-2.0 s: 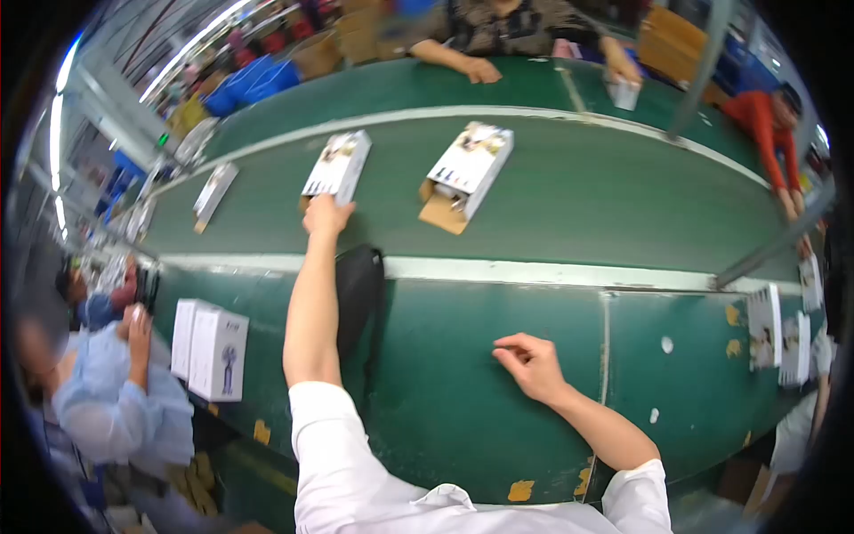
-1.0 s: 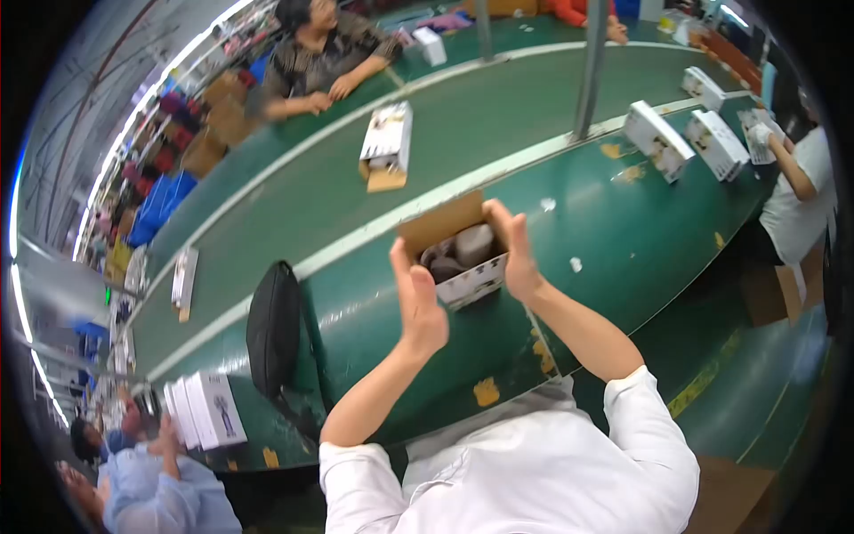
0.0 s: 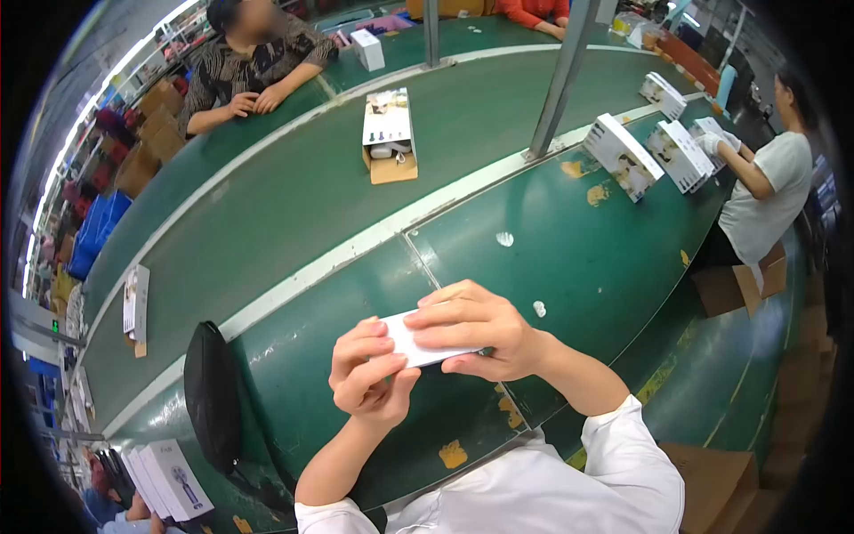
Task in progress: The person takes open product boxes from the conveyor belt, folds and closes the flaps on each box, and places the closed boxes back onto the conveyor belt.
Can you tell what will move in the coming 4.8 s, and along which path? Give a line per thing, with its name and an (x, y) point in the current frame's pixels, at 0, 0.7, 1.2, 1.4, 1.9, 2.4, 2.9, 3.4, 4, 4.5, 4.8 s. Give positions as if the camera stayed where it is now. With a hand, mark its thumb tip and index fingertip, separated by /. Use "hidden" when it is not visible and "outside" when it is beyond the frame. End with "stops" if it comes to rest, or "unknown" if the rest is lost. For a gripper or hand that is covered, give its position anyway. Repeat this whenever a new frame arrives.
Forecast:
white fan product box: (424, 339) (422, 346) (427, 306) (560, 197) (623, 159) (646, 151) (643, 148) (651, 164) stops
white fan product box: (623, 156) (623, 156) (623, 156) (623, 156) (623, 156) (659, 144) (653, 135) (657, 133) hidden hidden hidden
left hand: (422, 369)/(401, 359) (411, 378)/(373, 364) (387, 358)/(338, 331) (422, 371)/(401, 346) (467, 376)/(475, 363) (471, 365)/(469, 350) (473, 356)/(463, 339) (472, 365)/(463, 345) (480, 438)/(474, 422) (450, 448)/(448, 440) (330, 369)/(312, 360)
right hand: (440, 371)/(419, 340) (446, 374)/(423, 349) (445, 346)/(450, 276) (563, 229)/(589, 186) (625, 187)/(641, 149) (653, 175)/(663, 142) (649, 163)/(656, 132) (609, 147)/(620, 126) (343, 337)/(316, 330) (316, 380)/(300, 366) (330, 369)/(318, 358)

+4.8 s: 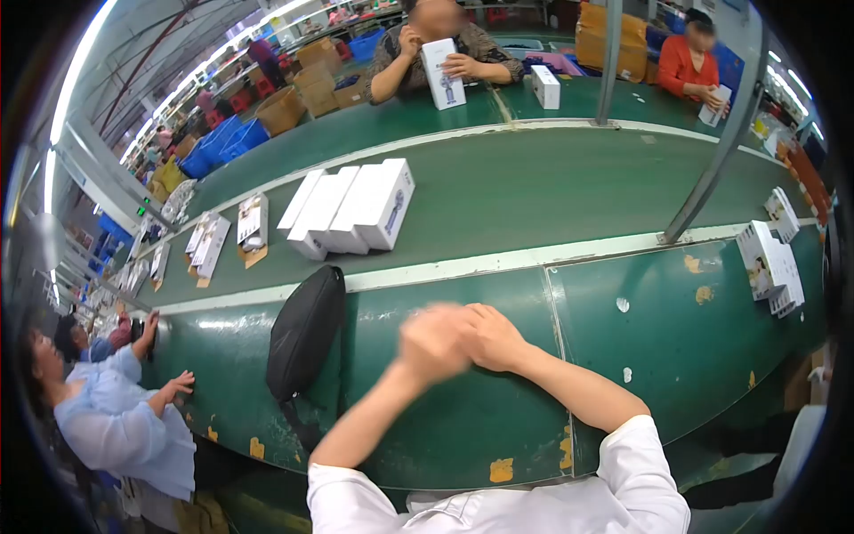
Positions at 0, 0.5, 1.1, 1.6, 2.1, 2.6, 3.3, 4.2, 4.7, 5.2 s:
white fan product box: (209, 247) (209, 247) (209, 247) (209, 247) (209, 247) (207, 247) (149, 329) (143, 357) (133, 355) (126, 353)
left hand: (477, 332)/(470, 319) (275, 329)/(252, 308) (311, 309)/(297, 290) (335, 346)/(327, 338) (261, 331)/(250, 322) (214, 275)/(206, 277) (145, 329)/(142, 325) (151, 361)/(144, 340) (147, 370)/(144, 359) (136, 371)/(139, 362)
right hand: (460, 339)/(455, 326) (411, 348)/(404, 334) outside (190, 505)/(204, 518) (170, 433)/(190, 443) (242, 381)/(258, 398) (181, 347)/(192, 325) (156, 356)/(152, 344) (148, 368)/(140, 355) (137, 368)/(135, 358)

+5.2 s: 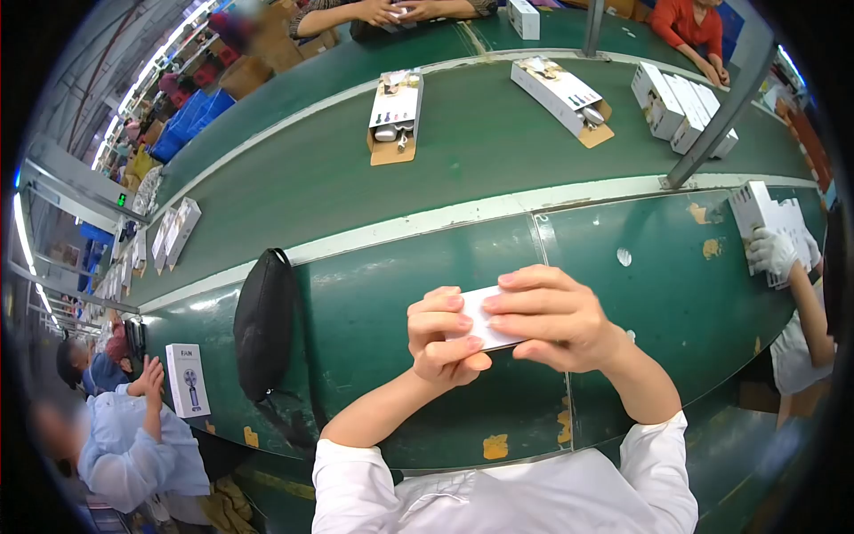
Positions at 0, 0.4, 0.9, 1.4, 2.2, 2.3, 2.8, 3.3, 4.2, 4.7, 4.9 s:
white fan product box: (494, 318) (420, 319) (604, 240) (684, 246) (664, 254) stops
white fan product box: hidden hidden hidden (98, 268) (98, 268) (98, 268) (98, 268) (98, 268) (98, 268) (135, 206) (138, 201)
left hand: (495, 367)/(476, 339) (406, 358)/(362, 335) (368, 330)/(353, 309) (325, 336)/(314, 321) (328, 319)/(323, 302) (334, 318)/(328, 301) (330, 316)/(321, 301) (320, 318)/(310, 306) (183, 238)/(183, 242) (180, 218)/(176, 229) (182, 217)/(177, 226)
right hand: (508, 353)/(498, 326) (425, 345)/(442, 267) (601, 273)/(651, 225) (686, 257)/(704, 224) (363, 297)/(358, 271) (368, 295)/(364, 270) (367, 297)/(360, 271) (354, 302)/(349, 277) (359, 300)/(351, 274) (318, 301)/(314, 272) (296, 304)/(293, 275)

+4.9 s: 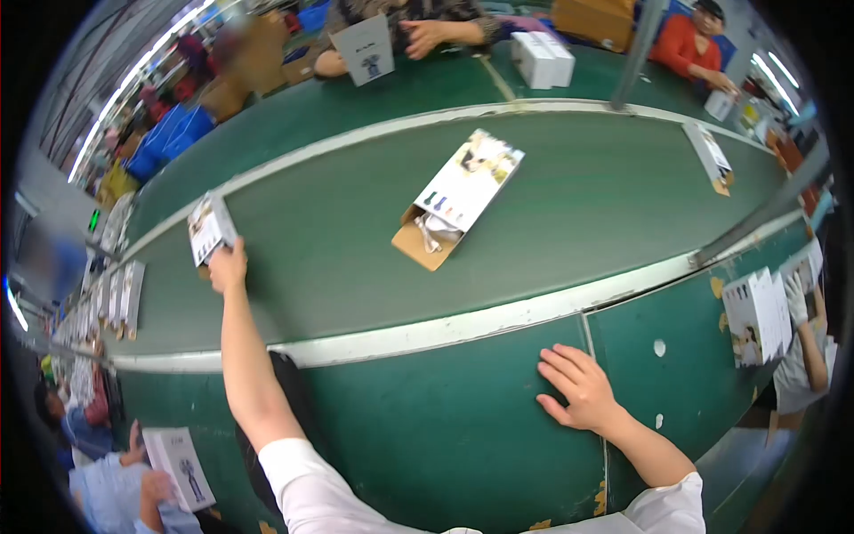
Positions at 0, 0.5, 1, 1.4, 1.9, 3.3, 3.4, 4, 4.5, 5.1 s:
white fan product box: (211, 230) (227, 245) (602, 518) outside (524, 499) (478, 517) (473, 514) (460, 503) (451, 499) (737, 302)
left hand: (242, 241)/(229, 252) (191, 217)/(187, 215) outside outside/(514, 517) outside/(479, 529) outside outside outside outside outside
right hand: (543, 397)/(545, 367) (528, 417)/(533, 385) (638, 509)/(609, 450) outside/(576, 514) outside/(549, 512) outside outside outside outside (756, 406)/(792, 376)

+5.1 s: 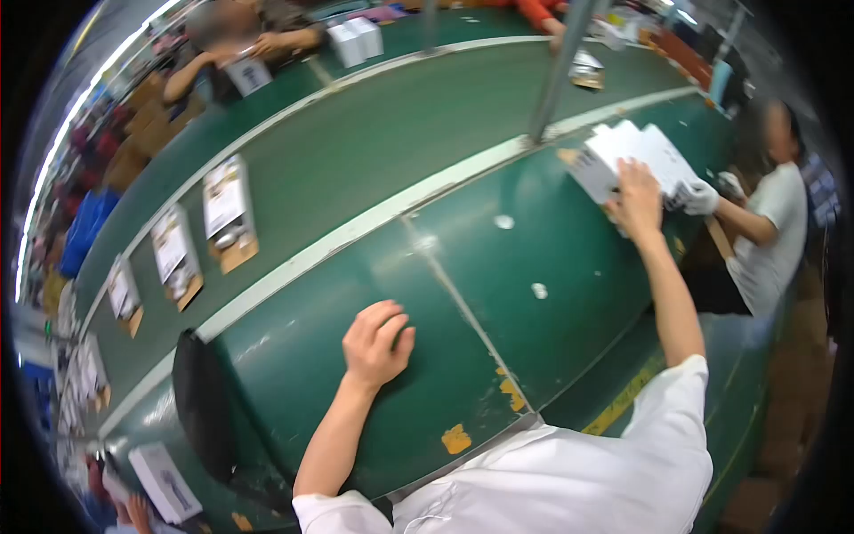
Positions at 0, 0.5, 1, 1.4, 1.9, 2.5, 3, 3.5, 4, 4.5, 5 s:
white fan product box: (175, 254) (175, 254) (203, 213) (184, 251) (254, 362) (219, 378) (162, 427) (129, 464) (114, 479) (132, 453) (208, 372)
left hand: (410, 325)/(403, 318) (274, 304)/(262, 301) (208, 255)/(203, 254) (160, 226)/(163, 224) (173, 384)/(135, 318) (254, 364)/(228, 330) (193, 407)/(169, 374) (177, 461)/(159, 447) (149, 481)/(146, 459) (159, 460)/(135, 426) (99, 402)/(96, 395)
right hand: (615, 201)/(625, 161) (548, 184)/(549, 148) (375, 300)/(361, 281) (374, 306)/(360, 289) (273, 343)/(274, 270) (284, 331)/(261, 317) (202, 386)/(197, 377) (186, 463)/(164, 447) (158, 487)/(145, 462) (192, 454)/(188, 415) (297, 381)/(260, 349)

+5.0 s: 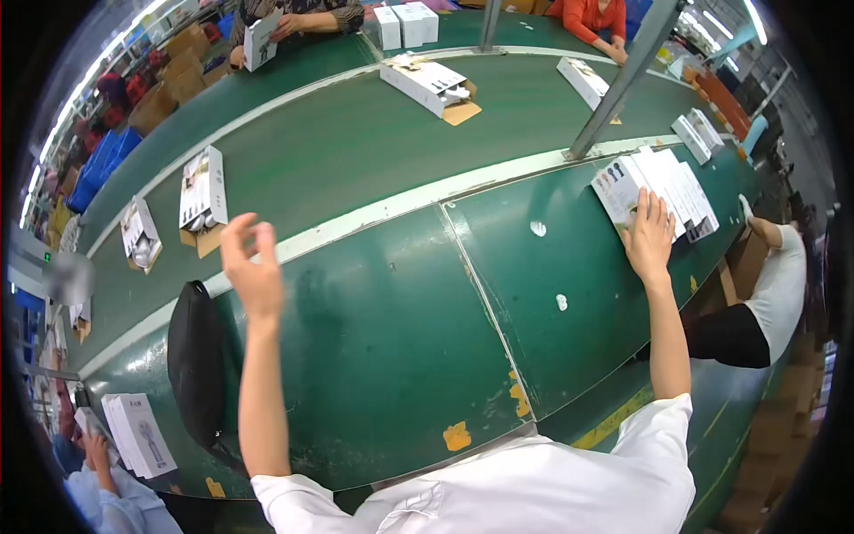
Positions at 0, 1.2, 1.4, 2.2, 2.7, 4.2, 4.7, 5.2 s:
white fan product box: (622, 195) (527, 256) (527, 256) (527, 256) (527, 256) hidden hidden hidden
white fan product box: (140, 234) (138, 232) (128, 256) (202, 378) (168, 384) (120, 460) (107, 472) (99, 486)
left hand: (264, 226)/(254, 216) (112, 243)/(117, 244) (91, 256)/(94, 253) (142, 378)/(123, 348) (136, 434)/(87, 370) (84, 471)/(83, 448) (82, 479)/(77, 460) unknown
right hand: (633, 227)/(648, 194) (459, 277)/(454, 241) (350, 324)/(329, 291) (161, 402)/(161, 353) (160, 413)/(128, 382) (105, 509)/(89, 486) (93, 486)/(79, 465) unknown

